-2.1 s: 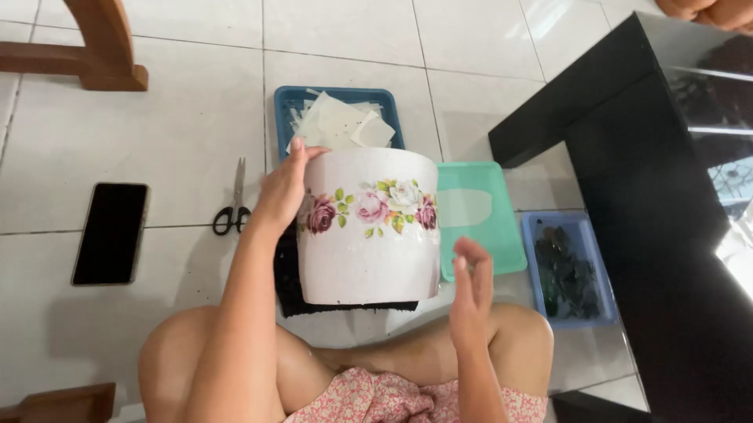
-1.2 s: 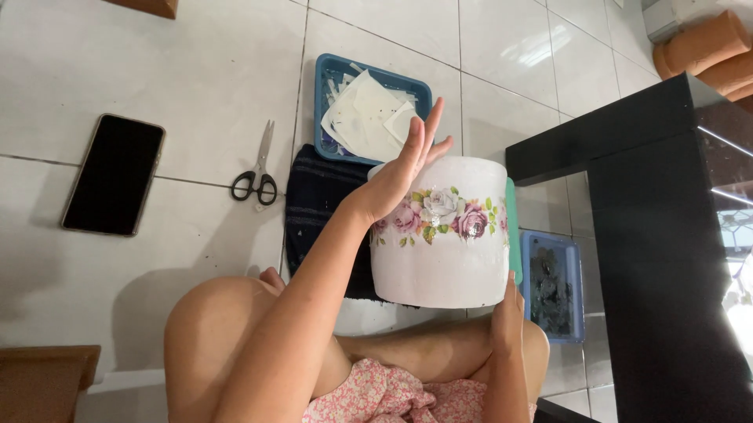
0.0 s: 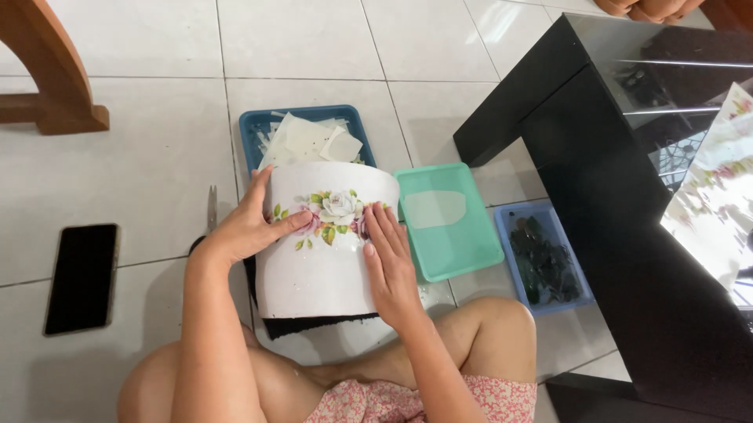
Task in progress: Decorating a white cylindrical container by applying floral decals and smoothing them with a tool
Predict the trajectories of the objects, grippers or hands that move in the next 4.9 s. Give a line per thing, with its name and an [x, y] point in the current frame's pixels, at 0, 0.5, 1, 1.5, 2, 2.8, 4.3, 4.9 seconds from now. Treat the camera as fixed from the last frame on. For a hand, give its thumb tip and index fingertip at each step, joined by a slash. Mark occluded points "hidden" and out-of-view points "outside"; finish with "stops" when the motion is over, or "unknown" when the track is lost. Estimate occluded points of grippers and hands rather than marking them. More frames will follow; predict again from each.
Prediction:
white cylindrical container with rose decals: [326, 241] [323, 238] [323, 238] [324, 239] [327, 236] [350, 230] [353, 232] [350, 236]
left hand: [315, 217]/[268, 167] [306, 188]/[272, 161] [292, 182]/[295, 158] [315, 199]/[302, 158] [329, 215]/[297, 159] [330, 212]/[301, 157] [337, 218]/[298, 154] [342, 235]/[297, 157]
right hand: [369, 246]/[368, 209] [379, 241]/[383, 202] [354, 238]/[349, 207] [360, 243]/[350, 215] [397, 229]/[399, 196] [414, 241]/[407, 210] [418, 256]/[423, 222] [417, 258]/[426, 224]

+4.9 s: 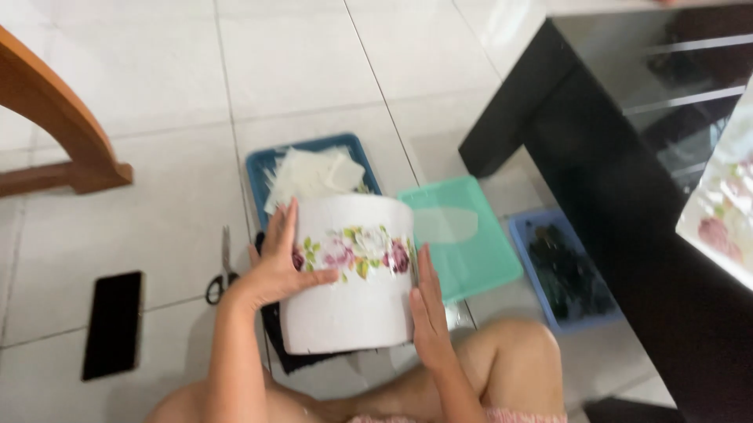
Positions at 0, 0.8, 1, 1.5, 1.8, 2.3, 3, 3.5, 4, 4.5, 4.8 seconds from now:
white cylindrical container with rose decals: [347, 274] [347, 270] [355, 267] [361, 266] [364, 265] [362, 263] [350, 264] [344, 267] [334, 280] [336, 284] [331, 279]
blue pen-shaped craft knife: hidden hidden hidden [579, 373] [579, 373] [579, 373] hidden hidden [568, 315] [512, 250] [502, 258]
left hand: [337, 275]/[292, 200] [337, 270]/[291, 196] [340, 274]/[294, 196] [341, 273]/[299, 193] [341, 273]/[299, 193] [330, 272]/[294, 198] [314, 233]/[284, 193] [280, 218]/[271, 196] [315, 255]/[285, 205] [321, 271]/[291, 228] [346, 308]/[326, 265]
right hand: [416, 291]/[425, 253] [420, 295]/[417, 265] [428, 288]/[425, 260] [428, 291]/[424, 262] [420, 297]/[417, 270] [406, 309]/[408, 275] [555, 341]/[557, 340] [555, 360]/[554, 354] [568, 329]/[574, 319] [506, 251]/[512, 243] [496, 260]/[500, 252]

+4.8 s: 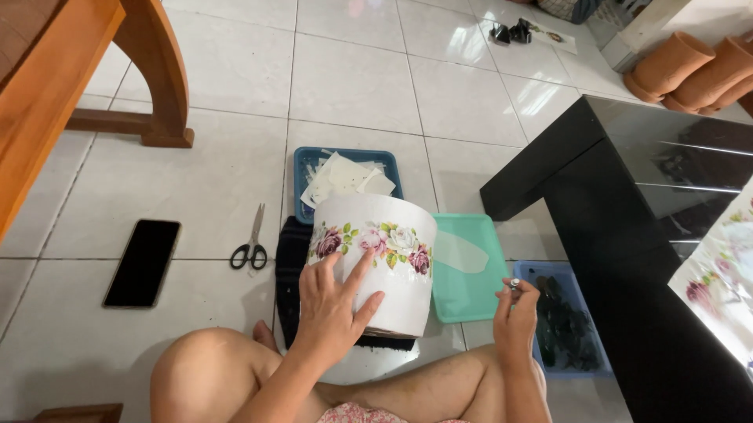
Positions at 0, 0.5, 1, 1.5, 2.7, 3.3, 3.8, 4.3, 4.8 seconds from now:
left hand: [380, 293]/[370, 252] [382, 294]/[371, 247] [383, 294]/[367, 247] [383, 294]/[366, 245] [383, 292]/[364, 239] [383, 287]/[364, 241] [375, 209]/[368, 175] [373, 221]/[368, 186] [373, 222]/[366, 187]
right hand: [508, 290]/[512, 286] [509, 286]/[519, 283] [508, 287]/[515, 283] [506, 286]/[515, 283] [511, 288]/[514, 284] [511, 288]/[513, 285] [501, 288]/[498, 286] [498, 284]/[497, 277] [498, 286]/[498, 279]

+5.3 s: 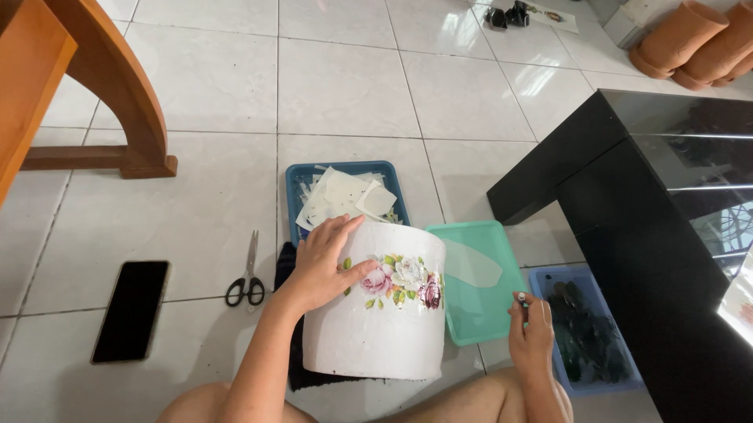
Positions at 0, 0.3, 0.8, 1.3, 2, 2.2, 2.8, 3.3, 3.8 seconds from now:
left hand: [373, 263]/[363, 218] [358, 244]/[362, 219] [364, 254]/[365, 221] [373, 265]/[365, 221] [361, 255]/[365, 221] [357, 266]/[365, 221] stops

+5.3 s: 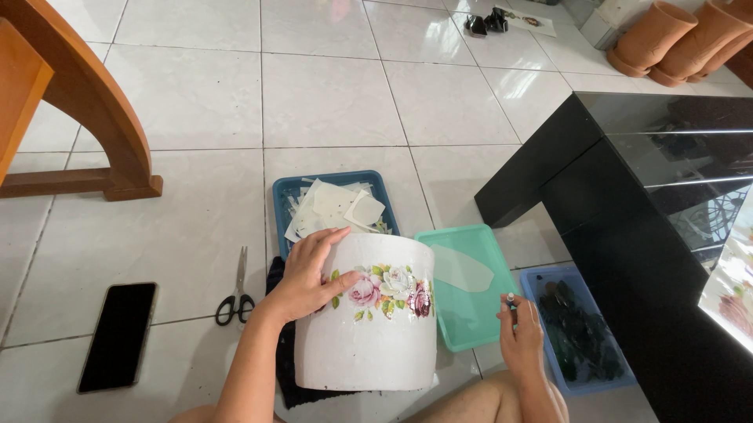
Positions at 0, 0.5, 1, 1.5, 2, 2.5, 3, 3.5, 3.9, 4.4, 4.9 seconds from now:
blue pen-shaped craft knife: [513, 308] [513, 308] [514, 308] [514, 308] [513, 308] [513, 308] [513, 308] [514, 309] [513, 309] [512, 309] [511, 290]
right hand: [507, 309]/[504, 300] [506, 308]/[503, 301] [507, 308]/[504, 301] [506, 309]/[503, 302] [507, 309]/[504, 303] [507, 308]/[504, 301] [506, 308]/[503, 302] [506, 309]/[504, 301] [507, 309]/[504, 304] [506, 308]/[503, 301] [517, 280]/[521, 291]

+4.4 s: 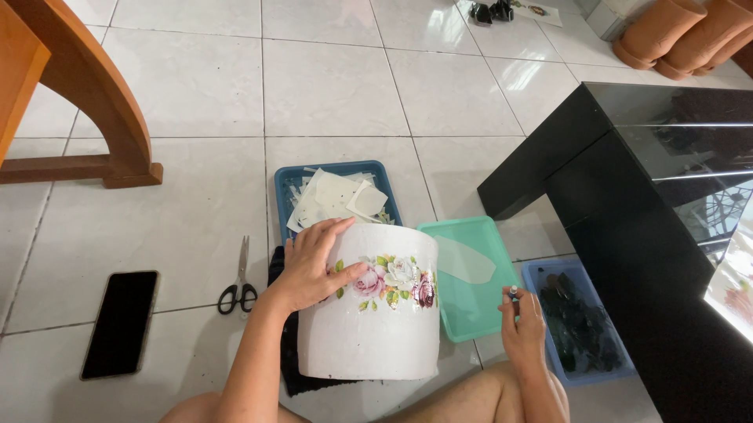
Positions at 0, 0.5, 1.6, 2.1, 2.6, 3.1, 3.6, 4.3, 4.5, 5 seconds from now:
white cylindrical container with rose decals: [369, 301] [361, 303] [351, 305] [350, 304] [351, 304] [353, 303] stops
blue pen-shaped craft knife: [515, 301] [517, 282] [418, 258] [411, 255] [423, 253] [419, 284] [427, 238] [435, 237] [439, 236] [468, 287]
left hand: [362, 267]/[355, 221] [354, 259]/[354, 222] [347, 260]/[347, 224] [350, 259]/[346, 224] [350, 261]/[347, 226] [352, 261]/[348, 225] [353, 261]/[348, 227] [352, 261]/[347, 227] [352, 262]/[347, 228] [368, 261]/[345, 234]
right hand: [509, 300]/[506, 293] [524, 272]/[527, 283] [388, 254]/[394, 255] [380, 254]/[388, 253] [392, 252]/[399, 252] [391, 270]/[398, 274] [394, 250]/[410, 241] [404, 248]/[418, 241] [409, 246]/[422, 240] [449, 275]/[453, 274]

